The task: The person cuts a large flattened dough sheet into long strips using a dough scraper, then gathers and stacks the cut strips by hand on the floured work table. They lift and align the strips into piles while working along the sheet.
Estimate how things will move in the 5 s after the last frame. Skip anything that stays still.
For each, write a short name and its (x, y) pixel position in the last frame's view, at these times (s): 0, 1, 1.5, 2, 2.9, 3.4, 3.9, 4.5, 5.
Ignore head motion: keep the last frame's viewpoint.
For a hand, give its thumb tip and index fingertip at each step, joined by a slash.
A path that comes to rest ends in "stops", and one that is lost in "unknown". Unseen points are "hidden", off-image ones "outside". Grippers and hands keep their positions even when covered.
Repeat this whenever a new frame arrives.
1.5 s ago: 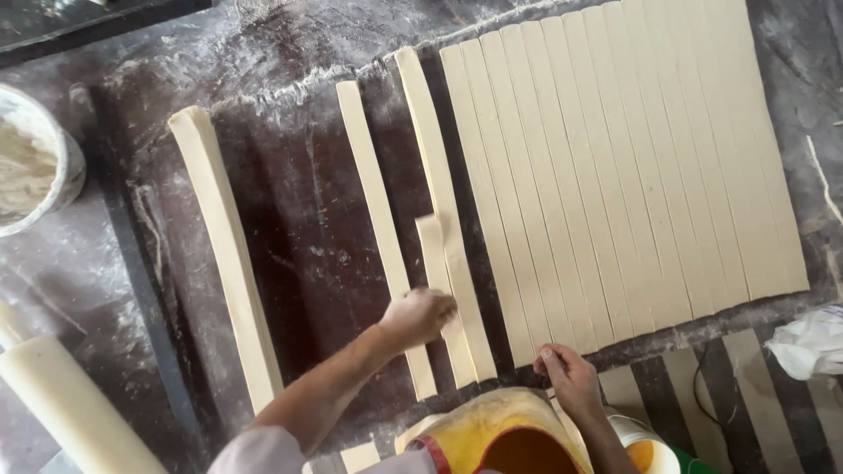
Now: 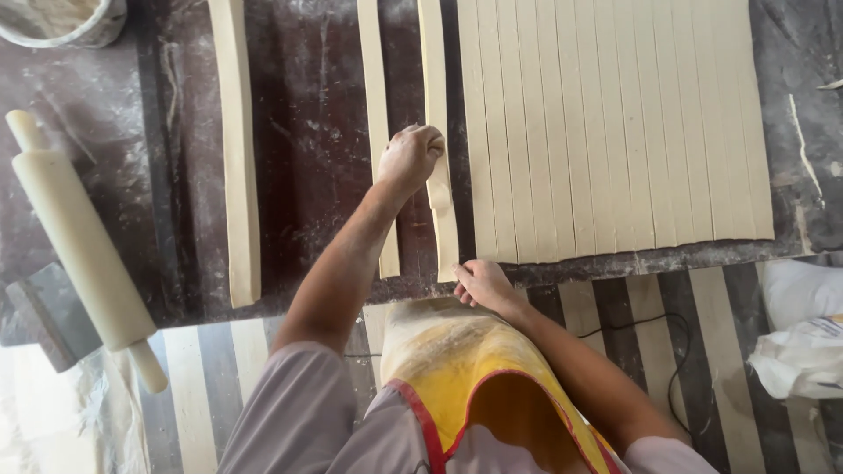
long dough strip: (439, 165) (439, 95) (439, 95) (439, 95) (439, 95) (439, 95) (439, 95) (439, 95) hidden
long dough strip: (377, 112) (393, 152) (388, 198) (397, 223) (462, 212) (461, 187) (465, 188) (468, 184) (451, 206)
left hand: (438, 147)/(440, 143) (392, 1)/outside (393, 226)/(391, 231) (399, 178)/(395, 173) (479, 208)/(482, 190) (475, 162)/(475, 151) (478, 158)/(476, 147) (478, 149)/(475, 139) (457, 141)/(453, 140)
right hand: (454, 267)/(456, 282) (523, 278)/(514, 286) (510, 245)/(505, 251) (468, 250)/(465, 254) (445, 221)/(443, 192) (465, 216)/(468, 206) (468, 214)/(467, 202) (465, 217)/(462, 210) (457, 253)/(457, 261)

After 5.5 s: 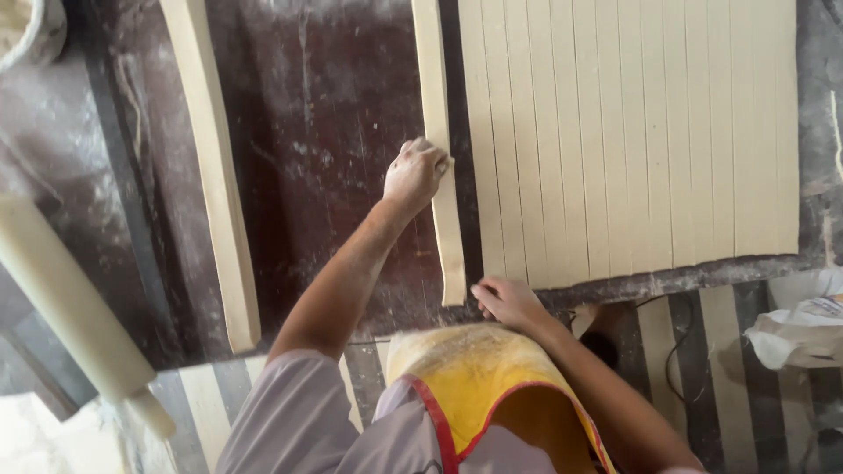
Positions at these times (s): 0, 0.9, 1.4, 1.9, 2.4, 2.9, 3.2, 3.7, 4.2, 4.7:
long dough strip: (447, 217) (428, 149) (428, 149) (428, 149) hidden hidden hidden hidden hidden hidden
long dough strip: (481, 125) (465, 154) (489, 233) (519, 298) (454, 274) (446, 215) (442, 164) (423, 155) stops
long dough strip: (502, 125) (502, 125) (502, 125) (502, 125) (502, 125) (502, 125) (502, 125) (502, 125) (510, 237) (509, 285)
left hand: (448, 160)/(444, 158) (460, 13)/(461, 14) (485, 176)/(479, 180) (514, 267)/(511, 262) (451, 231)/(454, 232) (441, 148)/(441, 148) (423, 6)/(428, 2) (476, 22)/(473, 19) (505, 186)/(504, 180) (518, 281)/(517, 262)
right hand: (476, 290)/(479, 297) (542, 334)/(536, 334) (548, 321)/(541, 320) (507, 292)/(521, 250) (459, 315)/(458, 320) (505, 295)/(501, 300) (549, 316)/(540, 316) (527, 313)/(520, 313) (545, 304)/(536, 301) (502, 302)/(504, 282)

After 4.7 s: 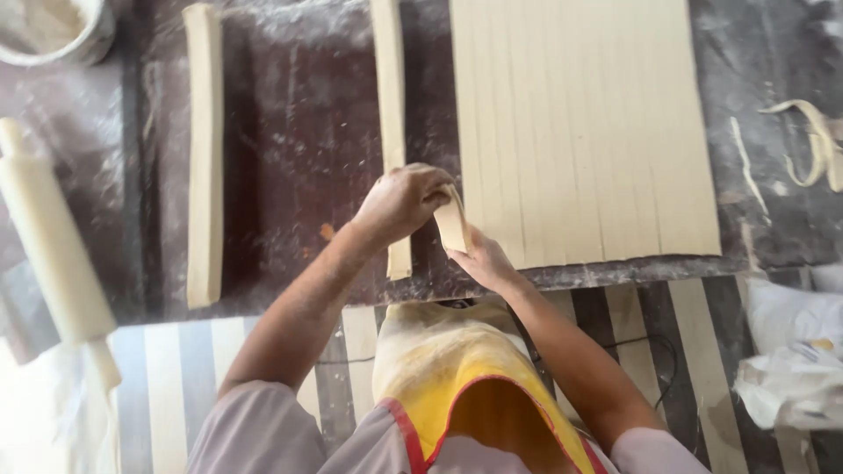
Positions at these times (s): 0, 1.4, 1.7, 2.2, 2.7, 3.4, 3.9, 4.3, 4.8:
long dough strip: (450, 221) (413, 141) (419, 162) stops
left hand: (448, 198)/(449, 184) (401, 43)/(403, 40) outside (410, 152)/(389, 129) (399, 243)/(388, 217) (413, 242)/(398, 215) (406, 97)/(396, 79) (394, 21)/(381, 10) (410, 8)/outside
right hand: (450, 250)/(455, 234) (437, 197)/(437, 190) (437, 196)/(436, 189) (437, 191)/(436, 184) (436, 233)/(439, 209) (424, 250)/(431, 215) (422, 100)/(432, 83) (430, 20)/(441, 11) outside

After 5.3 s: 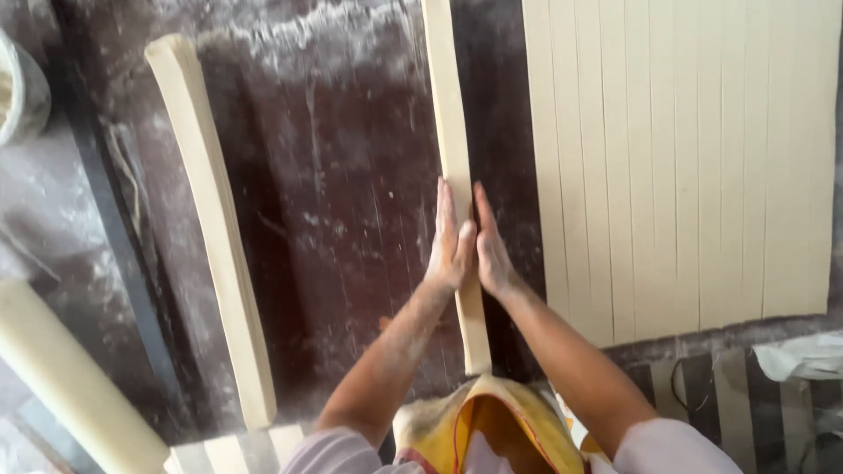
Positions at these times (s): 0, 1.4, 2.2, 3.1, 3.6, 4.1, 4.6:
long dough strip: (548, 165) (548, 165) (563, 314) (572, 416) (514, 358) (523, 274) (501, 262)
left hand: (469, 230)/(445, 192) (580, 208)/(572, 171) (586, 347)/(580, 345) (619, 468)/(625, 449) (527, 331)/(526, 320) (530, 138)/(517, 134) (527, 178)/(474, 137)
right hand: (487, 240)/(482, 195) (644, 375)/(620, 364) (679, 396)/(668, 378) (557, 434)/(545, 412) (537, 410)/(547, 422) (554, 368)/(560, 373) (544, 354)/(552, 359)

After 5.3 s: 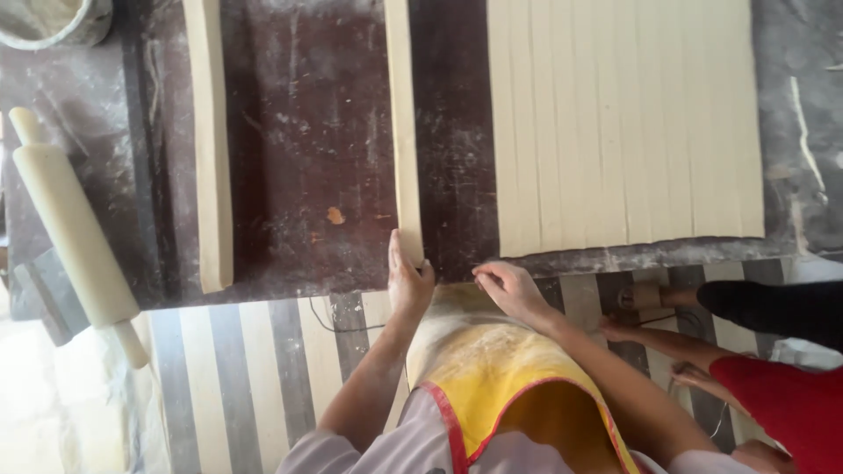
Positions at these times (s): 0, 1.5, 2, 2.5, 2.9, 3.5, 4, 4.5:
long dough strip: (503, 105) (490, 185) (499, 223) (412, 241) (395, 219) (385, 150) (370, 113) (370, 113)
left hand: (428, 263)/(393, 230) (485, 181)/(482, 184) (498, 189)/(496, 182) (404, 203)/(404, 193) (387, 173)/(391, 172) (388, 92)/(385, 88) outside (415, 233)/(373, 188)
right hand: (481, 275)/(477, 271) (595, 269)/(590, 263) (529, 249)/(531, 229) (416, 281)/(413, 258) (406, 269)/(417, 285) (425, 178)/(435, 180) (431, 171)/(439, 176) (429, 178)/(434, 180)

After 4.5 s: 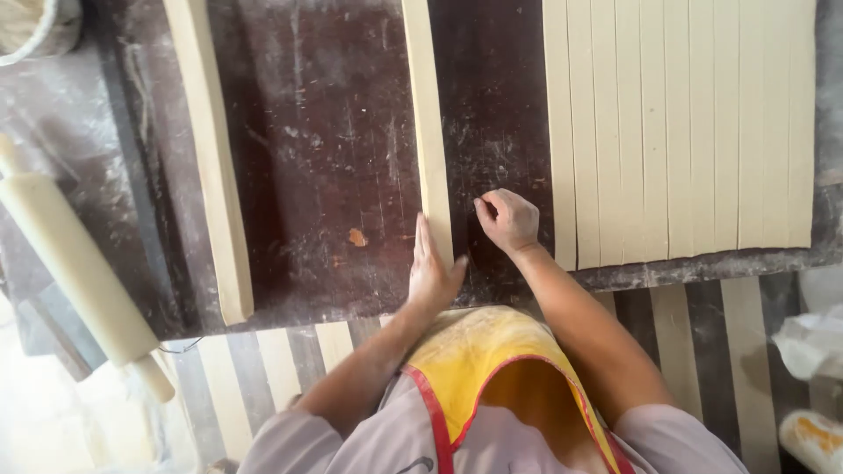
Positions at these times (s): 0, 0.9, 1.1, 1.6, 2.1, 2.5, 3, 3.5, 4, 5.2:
long dough strip: (560, 118) (560, 118) (560, 118) (521, 74) (536, 235) (572, 275) (594, 251) (583, 215) (550, 124) (582, 114)
long dough strip: (630, 115) (630, 115) (630, 115) (630, 115) (630, 115) (630, 115) (630, 115) (630, 115) (630, 115) (603, 197)
left hand: (465, 257)/(418, 212) (509, 184)/(504, 150) (535, 53)/(524, 10) (516, 105)/(518, 105) (538, 180)/(532, 177) (582, 257)/(580, 246) (598, 204)/(595, 193) (575, 157)/(567, 157) outside (610, 164)/(603, 157)
right hand: (479, 199)/(485, 201) (578, 315)/(576, 313) (573, 336)/(571, 334) (608, 319)/(603, 316) (600, 271)/(593, 262) (543, 279)/(549, 239) (565, 280)/(560, 270) (579, 269)/(582, 283) (663, 313)/(650, 319) (644, 257)/(637, 245)

